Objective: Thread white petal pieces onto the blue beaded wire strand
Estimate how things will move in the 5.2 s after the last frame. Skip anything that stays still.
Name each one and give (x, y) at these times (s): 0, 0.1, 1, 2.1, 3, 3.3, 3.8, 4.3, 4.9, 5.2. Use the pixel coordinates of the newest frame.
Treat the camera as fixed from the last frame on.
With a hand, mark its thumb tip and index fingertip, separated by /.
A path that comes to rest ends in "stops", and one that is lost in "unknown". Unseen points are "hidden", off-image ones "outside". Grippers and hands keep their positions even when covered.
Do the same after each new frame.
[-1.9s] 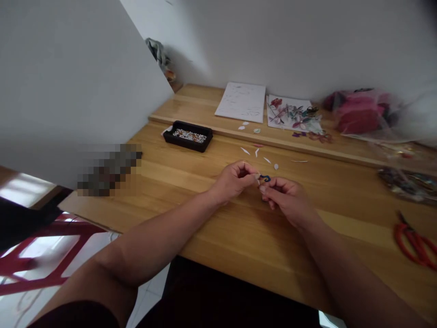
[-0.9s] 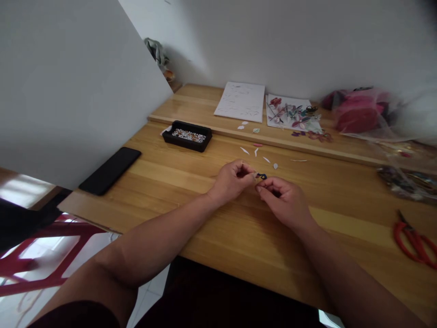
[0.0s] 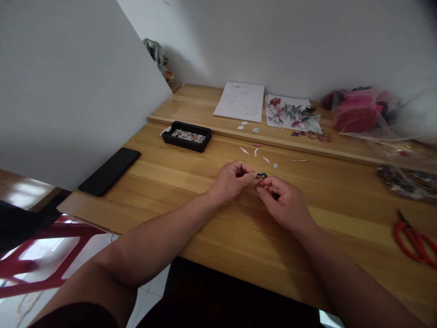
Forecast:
blue beaded wire strand with white petal: (261, 176) (261, 176) (260, 176) (267, 192) (268, 187) (268, 182) (263, 173) (259, 169) (260, 172) (259, 182)
left hand: (257, 173)/(252, 175) (258, 174)/(252, 175) (260, 172)/(255, 174) (267, 188)/(261, 187) (268, 185)/(260, 182) (267, 181)/(260, 180) (261, 171)/(253, 172) (256, 169)/(248, 170) (257, 170)/(250, 171) (259, 182)/(255, 181)
right hand: (259, 188)/(258, 190) (259, 188)/(257, 190) (263, 188)/(256, 180) (268, 179)/(266, 180) (264, 183)/(268, 183) (264, 181)/(268, 185) (254, 190)/(254, 195) (260, 190)/(257, 191) (263, 189)/(255, 182) (263, 186)/(260, 188)

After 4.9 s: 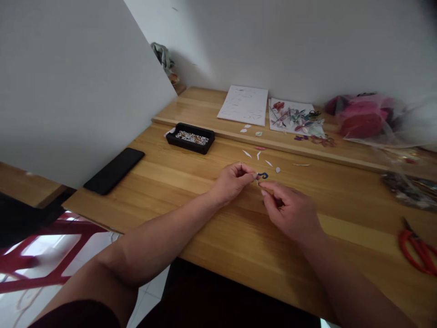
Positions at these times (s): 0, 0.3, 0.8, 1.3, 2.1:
blue beaded wire strand with white petal: (262, 176) (261, 186) (274, 196) (267, 179) (269, 197)
left hand: (260, 174)/(253, 175) (262, 185)/(258, 184) (273, 192)/(266, 192) (265, 179)/(257, 177) (267, 194)/(263, 193)
right hand: (265, 193)/(258, 186) (266, 190)/(262, 191) (269, 183)/(270, 186) (260, 188)/(264, 194) (273, 185)/(271, 187)

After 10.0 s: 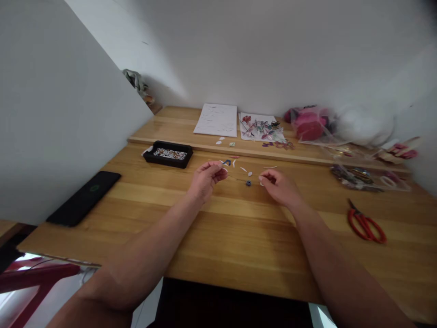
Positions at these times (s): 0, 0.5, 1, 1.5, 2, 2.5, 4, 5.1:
blue beaded wire strand with white petal: (226, 163) (225, 161) (226, 160) (223, 156) (226, 160) (243, 176) (243, 176) (253, 192)
left hand: (223, 164)/(219, 167) (221, 161)/(218, 164) (222, 160)/(219, 163) (218, 158)/(215, 160) (224, 161)/(219, 164) (241, 177)/(237, 178) (240, 174)/(236, 176) (249, 190)/(245, 191)
right hand: (259, 178)/(258, 182) (255, 190)/(252, 187) (249, 190)/(249, 189) (256, 191)/(253, 192) (258, 188)/(255, 186) (243, 185)/(243, 170) (246, 187)/(243, 187) (253, 176)/(253, 179)

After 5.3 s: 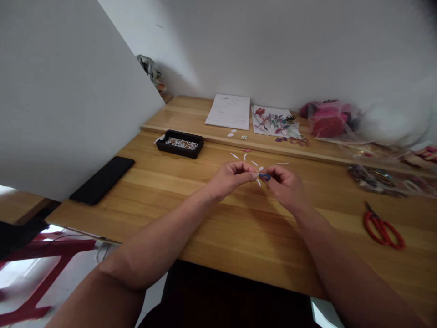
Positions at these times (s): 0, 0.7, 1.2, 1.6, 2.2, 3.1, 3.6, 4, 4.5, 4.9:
blue beaded wire strand with white petal: (264, 177) (255, 166) (261, 182) (266, 183) (257, 167) (263, 185) (264, 186) (265, 186) (266, 182) (262, 172)
left hand: (261, 176)/(256, 176) (253, 165)/(247, 167) (260, 181)/(255, 180) (264, 182)/(258, 182) (254, 167)/(248, 168) (261, 182)/(254, 181) (264, 183)/(255, 182) (264, 184)/(255, 182) (262, 181)/(257, 179) (258, 171)/(252, 172)
right hand: (258, 174)/(260, 177) (258, 181)/(255, 182) (264, 177)/(260, 178) (262, 173)/(263, 175) (255, 182)/(256, 186) (266, 174)/(264, 176) (266, 173)/(264, 175) (265, 174)/(263, 174) (259, 174)/(263, 176) (255, 180)/(259, 181)

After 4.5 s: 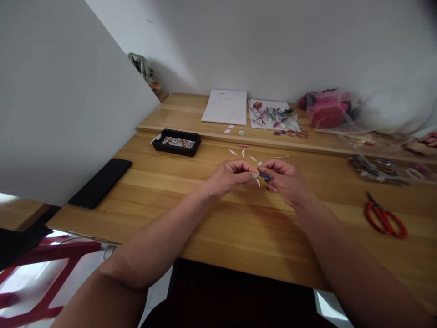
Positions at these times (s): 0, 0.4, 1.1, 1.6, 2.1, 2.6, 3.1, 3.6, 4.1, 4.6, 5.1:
blue beaded wire strand with white petal: (264, 177) (259, 167) (253, 163) (254, 173) (261, 179) (262, 179) (263, 180) (263, 179) (262, 173) (255, 164) (252, 164)
left hand: (259, 176)/(255, 174) (255, 166)/(249, 167) (249, 162)/(243, 164) (256, 171)/(249, 171) (259, 176)/(253, 176) (260, 177)/(254, 177) (261, 177)/(255, 178) (261, 177)/(255, 177) (258, 172)/(253, 172) (253, 163)/(246, 165) (250, 162)/(243, 164)
right hand: (257, 169)/(261, 171) (253, 176)/(257, 176) (256, 177)/(252, 179) (261, 173)/(259, 174) (263, 168)/(262, 170) (262, 168)/(261, 169) (262, 168)/(261, 169) (262, 168)/(262, 170) (257, 174)/(262, 174) (250, 176)/(255, 180) (256, 178)/(254, 182)

